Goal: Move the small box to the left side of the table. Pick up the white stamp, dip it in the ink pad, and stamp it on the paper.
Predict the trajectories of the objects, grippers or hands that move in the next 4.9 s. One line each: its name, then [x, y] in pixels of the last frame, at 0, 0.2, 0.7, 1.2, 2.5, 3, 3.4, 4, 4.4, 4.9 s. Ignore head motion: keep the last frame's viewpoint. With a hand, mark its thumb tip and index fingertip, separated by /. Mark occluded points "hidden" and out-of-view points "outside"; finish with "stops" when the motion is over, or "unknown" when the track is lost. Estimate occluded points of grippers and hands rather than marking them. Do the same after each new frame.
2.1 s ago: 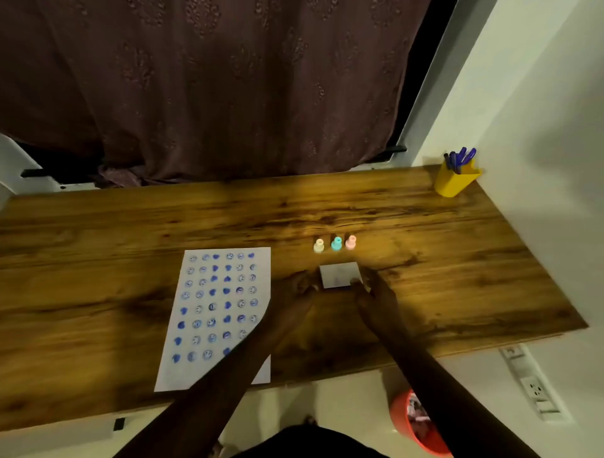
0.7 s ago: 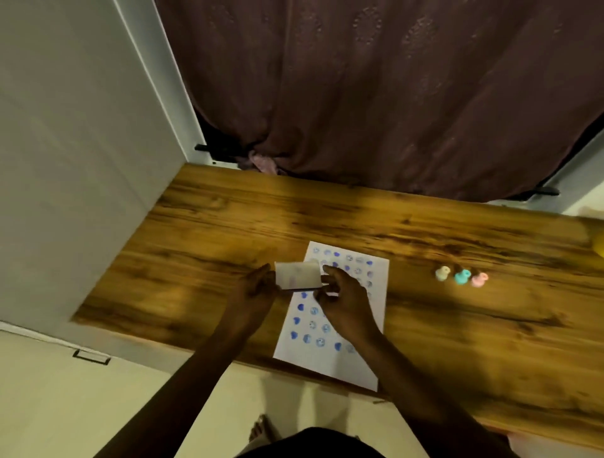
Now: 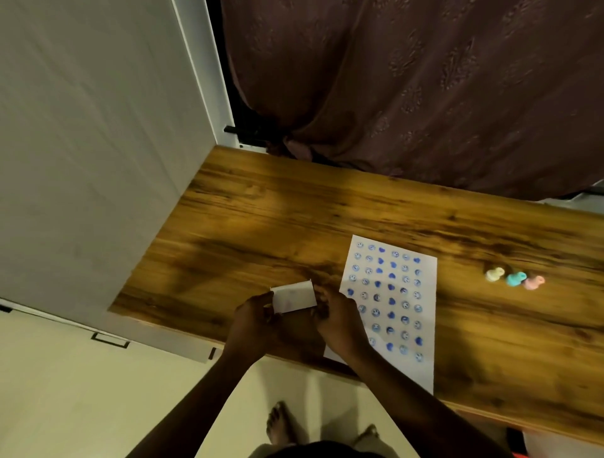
white stamp: [494, 275] [494, 275] [494, 275] [494, 275] [494, 275] [494, 275] [494, 275] [478, 280] [448, 303] [411, 295]
paper sheet with blue prints: [389, 308] [389, 308] [389, 308] [389, 308] [390, 307] [392, 294] stops
left hand: [280, 319]/[280, 295] [281, 312]/[274, 289] [285, 312]/[291, 289] [278, 281]/[289, 276] [382, 345]/[380, 303] [398, 338]/[389, 296] [405, 328]/[394, 286] [437, 313]/[432, 288] [442, 307]/[442, 288] [404, 300]/[410, 287]
right hand: [313, 306]/[315, 280] [312, 306]/[316, 282] [308, 305]/[318, 280] [309, 300]/[318, 277] [426, 300]/[432, 287] [463, 309]/[469, 296] [501, 288]/[509, 265] [488, 283]/[488, 284] [463, 302]/[454, 294] [420, 298]/[418, 291]

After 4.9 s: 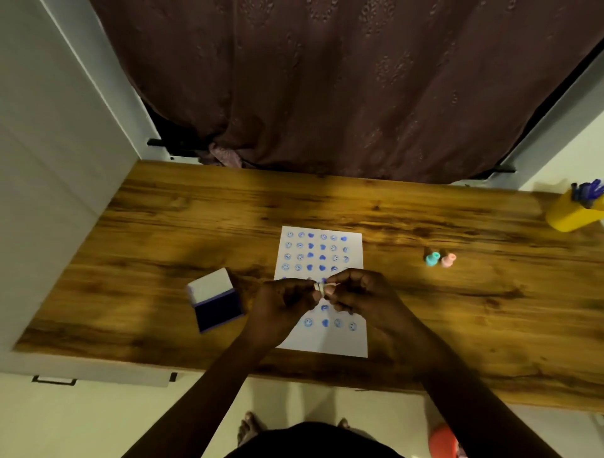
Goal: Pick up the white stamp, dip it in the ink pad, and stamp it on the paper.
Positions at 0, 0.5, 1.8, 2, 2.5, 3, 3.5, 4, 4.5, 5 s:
white stamp: [323, 289] [250, 294] [263, 301] [283, 331] [280, 334] [283, 332] [294, 316] [303, 317] [329, 321] [423, 312]
white stamp cap: [316, 287] [216, 309] [241, 361] [249, 355] [253, 342] [257, 329] [261, 316] [293, 316] [322, 320] hidden
left hand: [315, 295]/[317, 281] [219, 314]/[215, 307] [242, 361]/[249, 333] [254, 352]/[264, 335] [270, 349]/[271, 335] [271, 346]/[273, 334] [262, 319]/[266, 314] [288, 314]/[298, 300] [317, 318]/[328, 303] [336, 316]/[338, 308]
right hand: [327, 290]/[327, 284] [246, 298]/[249, 288] [256, 305]/[263, 304] [277, 333]/[280, 332] [273, 339]/[280, 323] [274, 340]/[281, 322] [290, 320]/[294, 313] [299, 325]/[302, 309] [328, 322]/[326, 319] [425, 309]/[429, 309]

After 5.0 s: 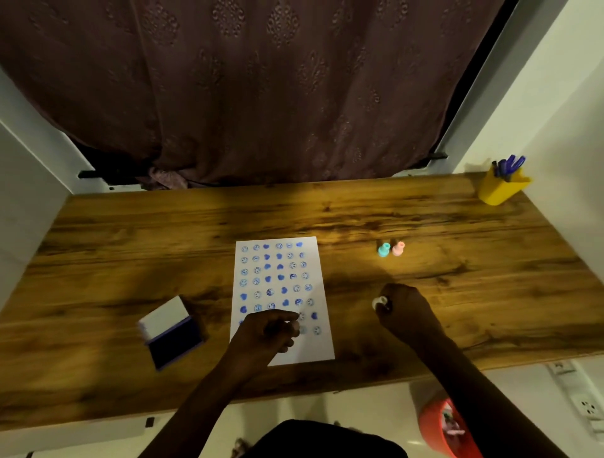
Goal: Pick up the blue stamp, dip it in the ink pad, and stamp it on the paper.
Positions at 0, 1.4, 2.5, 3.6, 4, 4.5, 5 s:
blue stamp: [384, 249] [344, 251] [332, 322] [250, 331] [202, 324] [189, 328] [190, 326]
blue stamp cap: hidden hidden hidden [238, 336] [181, 364] [146, 377] [159, 367]
left hand: [294, 324]/[296, 315] [275, 328]/[277, 316] [291, 331]/[289, 317] [235, 338]/[237, 329] [179, 371]/[184, 360] [145, 382]/[144, 370] [155, 374]/[160, 363]
right hand: [380, 300]/[385, 298] [353, 250]/[353, 249] [333, 328]/[335, 317] [248, 333]/[247, 324] [194, 330]/[198, 320] [183, 334]/[181, 317] [187, 333]/[188, 321]

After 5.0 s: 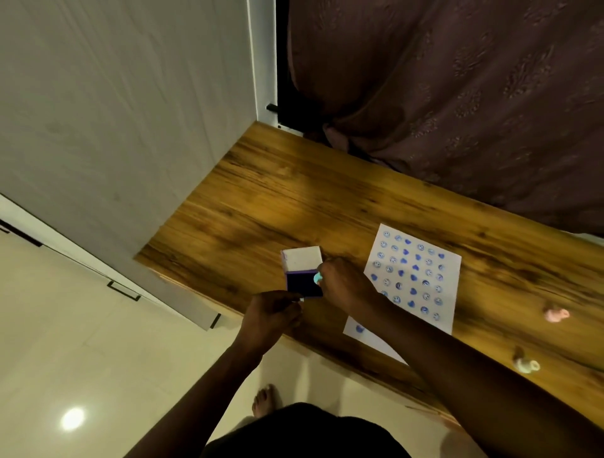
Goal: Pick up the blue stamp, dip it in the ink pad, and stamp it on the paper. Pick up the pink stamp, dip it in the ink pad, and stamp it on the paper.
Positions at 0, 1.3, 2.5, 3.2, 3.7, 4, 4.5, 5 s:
blue stamp: [318, 278] [377, 334] [414, 331] [456, 350] [497, 370] [567, 383] [552, 376] [549, 376]
blue stamp cap: [300, 299] [344, 319] [392, 325] [452, 348] hidden hidden hidden hidden
left hand: [297, 303]/[301, 297] [342, 325]/[345, 321] [391, 327]/[397, 318] [444, 348]/[451, 336] [484, 373]/[498, 353] [490, 364]/[500, 354] [491, 361]/[498, 355] [493, 355]/[500, 349]
right hand: [320, 283]/[321, 273] [371, 335]/[379, 328] [413, 336]/[412, 328] [461, 354]/[453, 348] [510, 374]/[501, 377] [569, 390]/[574, 385] [558, 381]/[554, 371] [581, 376]/[576, 344]

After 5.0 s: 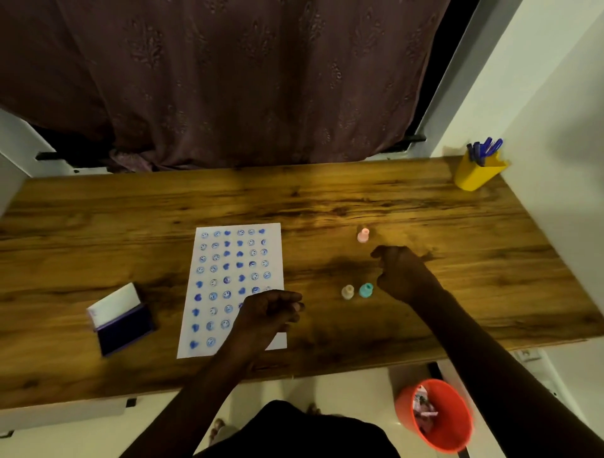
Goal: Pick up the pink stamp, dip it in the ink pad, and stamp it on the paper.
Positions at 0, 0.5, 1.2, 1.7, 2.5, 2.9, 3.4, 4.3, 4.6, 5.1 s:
pink stamp: [363, 235] [362, 234] [254, 287] [195, 313] [137, 314] [138, 315] [135, 318] [136, 296] [205, 308] [227, 336]
pink stamp cap: hidden hidden hidden [183, 318] [71, 358] [52, 363] [60, 354] [85, 347] [122, 344] [149, 338]
left hand: [295, 305]/[300, 297] [279, 306]/[282, 298] [245, 297]/[243, 279] [182, 315]/[187, 310] [67, 357]/[74, 353] [50, 363]/[56, 363] [55, 354]/[63, 348] [78, 347]/[85, 340] [125, 341]/[120, 342] [152, 342]/[141, 338]
right hand: [380, 279]/[373, 254] [362, 233]/[367, 226] [253, 281]/[256, 284] [187, 305]/[192, 311] [120, 314]/[131, 310] [122, 316]/[132, 308] [132, 317]/[136, 318] [117, 304]/[131, 295] [191, 313]/[200, 309] [213, 341]/[223, 328]

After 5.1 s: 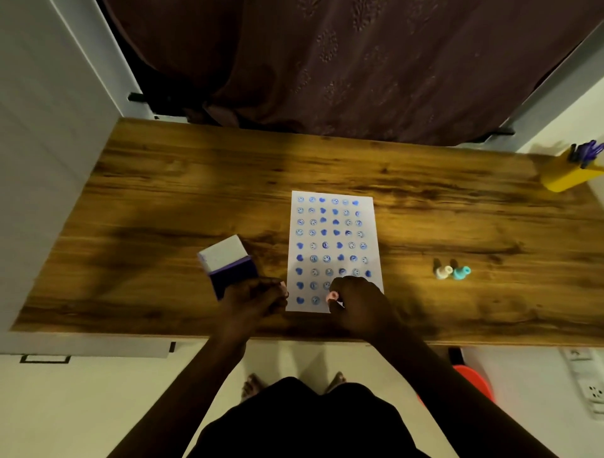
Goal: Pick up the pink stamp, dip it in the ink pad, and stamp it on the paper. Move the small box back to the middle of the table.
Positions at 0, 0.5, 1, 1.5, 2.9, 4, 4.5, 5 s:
pink stamp: [332, 297] [330, 300] [348, 276] [373, 298] [461, 288] stops
pink stamp cap: [284, 288] [287, 287] [296, 283] [357, 298] hidden hidden hidden hidden
left hand: [281, 292]/[283, 286] [286, 288]/[288, 285] [297, 286]/[296, 284] [356, 301]/[355, 291] [399, 292]/[402, 285] [270, 281]/[271, 275] [193, 277]/[198, 281] [197, 272]/[208, 262]
right hand: [327, 299]/[331, 289] [324, 304]/[327, 290] [342, 277]/[350, 281] [377, 301]/[372, 289] [464, 284]/[464, 285] [332, 252]/[330, 252] [254, 246]/[254, 243] [250, 249]/[246, 242]

